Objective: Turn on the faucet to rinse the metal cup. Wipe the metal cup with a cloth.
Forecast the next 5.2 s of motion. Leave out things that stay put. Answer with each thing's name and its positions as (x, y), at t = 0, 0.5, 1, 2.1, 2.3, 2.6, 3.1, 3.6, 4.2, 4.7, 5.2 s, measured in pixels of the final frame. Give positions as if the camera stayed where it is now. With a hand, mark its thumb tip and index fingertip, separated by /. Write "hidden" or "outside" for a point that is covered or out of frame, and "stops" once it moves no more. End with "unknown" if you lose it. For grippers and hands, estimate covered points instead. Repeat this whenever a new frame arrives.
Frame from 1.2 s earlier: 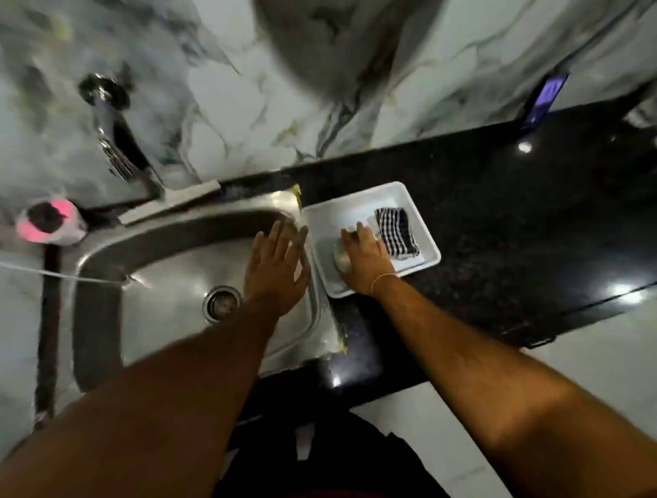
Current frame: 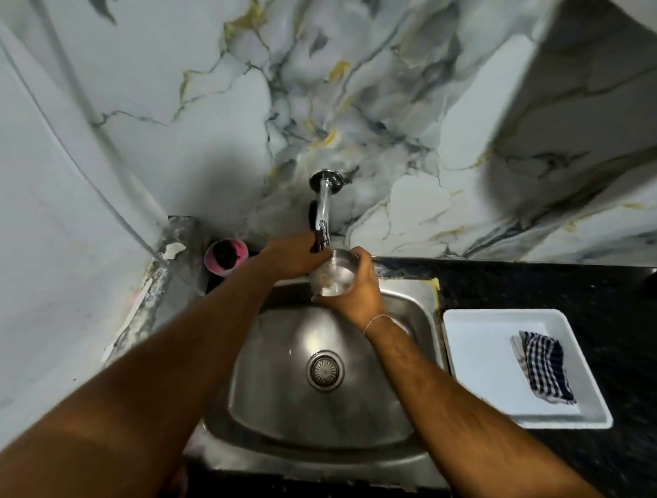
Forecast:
small metal cup: (334, 275) (334, 286) (324, 279) (335, 339) (339, 347) (314, 338) (380, 323) (411, 328) (387, 316) (376, 307) (361, 314)
black and white checkered cloth: (545, 366) (545, 366) (545, 366) (545, 366) (545, 366) (545, 366) (547, 337) (553, 353) (403, 315) (396, 326) (376, 331)
chrome faucet handle: (321, 234) (317, 224) (316, 231) (321, 230) (315, 237) (308, 232) stops
left hand: (333, 251)/(318, 255) (332, 240)/(318, 241) (332, 240)/(321, 239) (340, 236)/(319, 238) (318, 248)/(306, 248) (305, 310)/(321, 334) (403, 320)/(380, 301) (413, 292)/(413, 316) (394, 278)/(411, 307) (378, 280)/(384, 272) (374, 284)/(379, 284)
right hand: (310, 302)/(348, 251) (318, 315)/(349, 271) (312, 308)/(339, 264) (324, 313)/(344, 339) (328, 319)/(343, 351) (309, 325)/(329, 327) (510, 339)/(526, 338) (551, 347)/(551, 353) (392, 326)/(385, 309) (371, 346)/(370, 322) (373, 349)/(364, 332)

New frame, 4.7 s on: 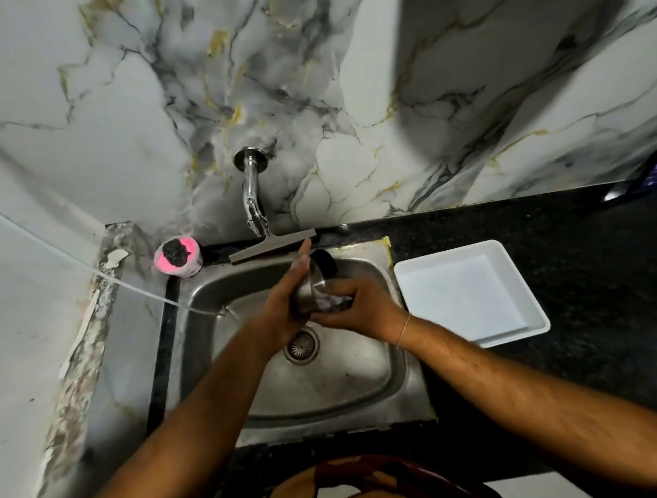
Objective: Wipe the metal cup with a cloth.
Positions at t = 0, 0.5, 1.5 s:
small metal cup: (313, 282) (300, 292) (317, 314)
black and white checkered cloth: (330, 296) (307, 308) (427, 310)
left hand: (307, 256)/(317, 247) (302, 260)/(316, 260) (306, 290)/(312, 300)
right hand: (312, 320)/(310, 298) (319, 323)/(309, 309) (404, 300)/(416, 315)

